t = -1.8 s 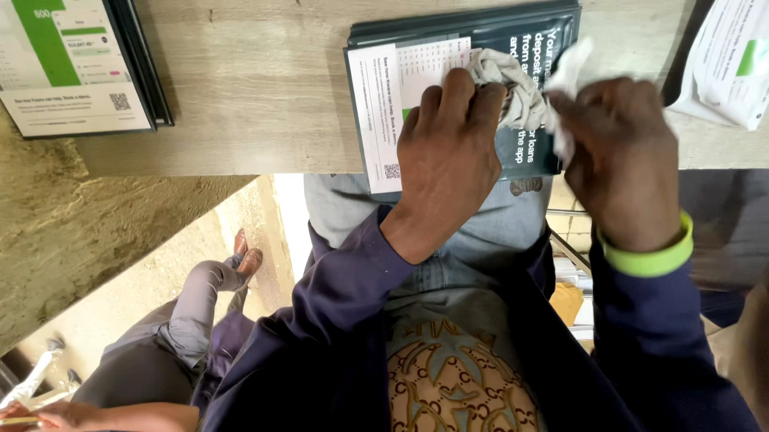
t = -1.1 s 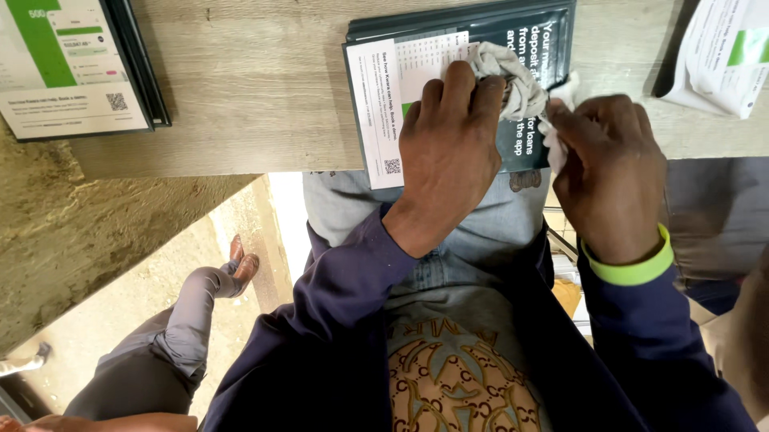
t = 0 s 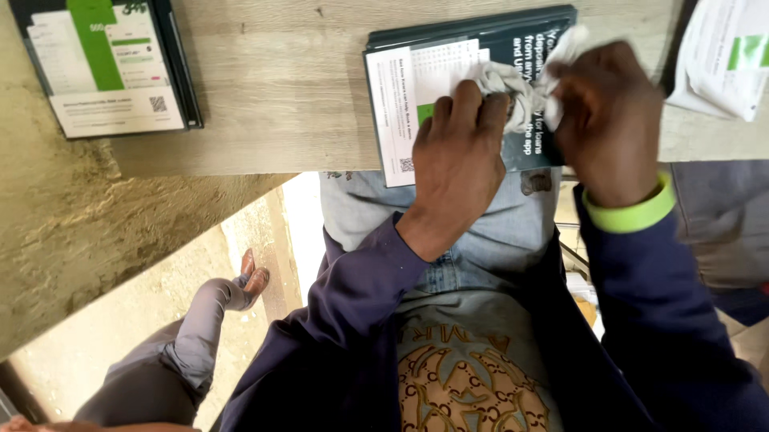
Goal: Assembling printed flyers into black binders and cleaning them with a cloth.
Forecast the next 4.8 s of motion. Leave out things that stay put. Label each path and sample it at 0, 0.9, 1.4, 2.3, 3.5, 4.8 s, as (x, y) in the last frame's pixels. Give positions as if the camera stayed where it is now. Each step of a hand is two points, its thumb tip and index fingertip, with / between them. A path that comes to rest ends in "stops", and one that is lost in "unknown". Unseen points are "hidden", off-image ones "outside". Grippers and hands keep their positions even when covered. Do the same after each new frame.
crumpled grey cloth: (507, 94) (422, 77) (414, 82) (418, 72) (374, 243) (305, 75)
small white cloth: (561, 66) (430, 184) (396, 253) (394, 202) (406, 255) hidden
black binder cover: (471, 102) (471, 102) (471, 102) (471, 102) (471, 102) outside
left hand: (490, 105)/(493, 104) (412, 112)/(412, 83) (403, 118)/(396, 97) (408, 110)/(403, 78) (383, 287)/(363, 224) (309, 89)/(283, 60)
right hand: (576, 79)/(556, 64) (438, 176)/(425, 171) (417, 242)/(386, 237) (422, 186)/(420, 203) (388, 280)/(374, 251) outside

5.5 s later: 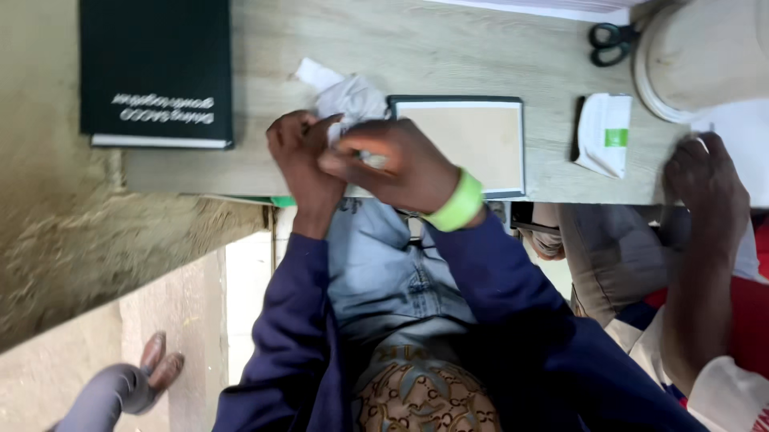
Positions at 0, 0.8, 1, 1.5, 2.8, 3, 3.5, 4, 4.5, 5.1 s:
printed green, white and black flyer: (603, 136) (634, 128) (662, 146) (609, 222) (458, 236) (472, 232) (522, 226) (538, 200) (528, 186) (503, 142)
left hand: (371, 146)/(352, 127) (382, 125)/(322, 89) (377, 153)/(343, 140) (541, 181)/(558, 169) (437, 164)/(440, 165) (435, 185)/(447, 172) (480, 202)/(500, 195) (422, 188)/(423, 188) (445, 172)/(422, 174) (425, 134)/(435, 107)
right hand: (331, 154)/(344, 175) (618, 169)/(615, 156) (654, 170)/(656, 170) (636, 208)/(617, 192) (587, 171)/(556, 178) (584, 187)/(570, 196) (524, 210)/(531, 203) (590, 192)/(596, 181) (569, 171)/(592, 174) (548, 143)/(543, 115)

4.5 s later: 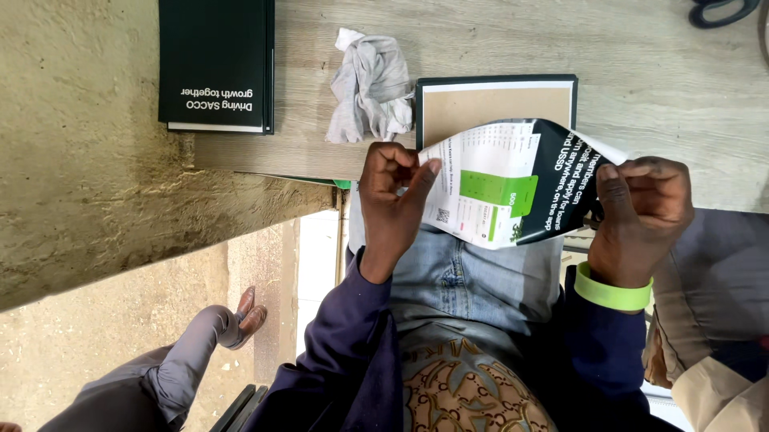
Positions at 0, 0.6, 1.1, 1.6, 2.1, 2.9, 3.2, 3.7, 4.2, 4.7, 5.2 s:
printed green, white and black flyer: (514, 182) (500, 155) (492, 150) (488, 154) (488, 154) (513, 154) (512, 155) (489, 151) (497, 142) stops
left hand: (436, 163)/(410, 165) (435, 122)/(447, 93) (433, 102)/(444, 79) (431, 104)/(438, 81) (431, 103)/(435, 82) (426, 111)/(424, 85) (426, 110)/(424, 84) (424, 109)/(426, 80) (431, 112)/(426, 89) stops
right hand: (610, 167)/(637, 172) (594, 133)/(588, 99) (584, 126)/(572, 79) (578, 138)/(569, 81) (578, 128)/(568, 81) (581, 127)/(568, 93) (581, 125)/(567, 92) (576, 120)/(563, 81) (631, 117)/(655, 60) (464, 180)/(460, 193) (702, 128)/(672, 75)

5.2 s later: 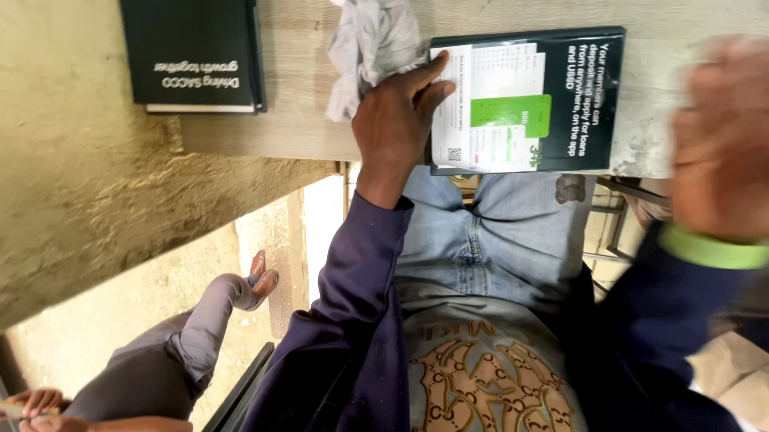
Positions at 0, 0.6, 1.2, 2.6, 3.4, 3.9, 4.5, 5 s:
crumpled grey cloth: (373, 48) (373, 48) (360, 45) (486, 89) (502, 96) (511, 92) (498, 72) (493, 70)
small white cloth: hidden hidden (383, 93) (528, 96) (594, 41) (643, 121) (557, 176) (455, 162)
left hand: (449, 83)/(441, 51) (456, 82)/(449, 50) (337, 68)/(336, 53) (507, 119)/(497, 118) (497, 108)/(501, 105) (499, 100)/(493, 116) (469, 75)/(468, 92) (451, 88)/(465, 94)
right hand: outside/(759, 28) (673, 128)/(677, 112) (673, 179)/(679, 164) (533, 101)/(527, 79) (590, 61)/(574, 46) (684, 118)/(680, 101) (588, 190)/(572, 176) (475, 166)/(460, 164)

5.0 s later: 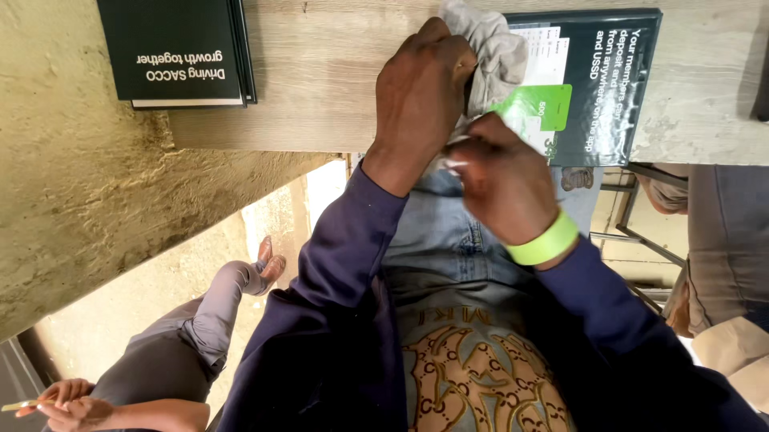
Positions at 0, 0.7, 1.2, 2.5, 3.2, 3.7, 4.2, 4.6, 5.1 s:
crumpled grey cloth: (490, 55) (503, 97) (479, 25) (490, 49) (478, 88) (497, 112) (492, 26) (484, 101) (512, 117)
small white cloth: (452, 156) (598, 19) (596, 15) (501, 124) (560, 67) (546, 47) (464, 166) (563, 76) (521, 46)
left hand: (445, 77)/(460, 84) (478, 128)/(493, 126) (454, 61)/(461, 46) (495, 68)/(480, 86) (477, 101)/(464, 129) (498, 131)/(495, 135) (479, 43)/(478, 40) (479, 118)/(473, 121) (509, 133)/(509, 130)
right hand: (473, 160)/(457, 158) (614, 10)/(618, 57) (637, 34)/(626, 41) (508, 142)/(498, 127) (561, 107)/(564, 74) (560, 78)/(556, 46) (503, 178)/(494, 163) (572, 106)/(574, 81) (540, 62)/(537, 41)

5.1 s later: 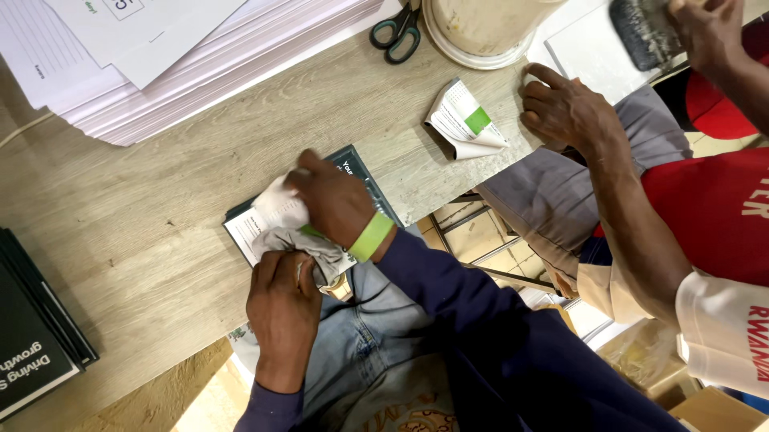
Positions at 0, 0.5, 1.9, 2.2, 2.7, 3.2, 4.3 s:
crumpled grey cloth: (300, 250) (270, 186) (240, 199) (245, 315) (155, 401) (159, 288) (134, 321)
small white cloth: (279, 204) (347, 247) (317, 256) (292, 377) (216, 401) hidden hidden
black binder cover: (315, 221) (315, 221) (315, 221) (315, 221) (315, 221) (315, 221) outside
printed green, white and black flyer: (315, 223) (315, 223) (315, 223) (315, 223) (315, 223) (315, 223) outside
left hand: (305, 261)/(306, 258) (267, 203)/(273, 206) (247, 221)/(238, 219) (235, 317)/(232, 321) (170, 400)/(142, 417) (204, 315)/(175, 303) (189, 315)/(157, 311)
right hand: (300, 205)/(287, 197) (371, 249)/(350, 240) (345, 255)/(321, 248) (290, 374)/(288, 374) (304, 351)/(279, 320) (332, 277)/(309, 272) outside

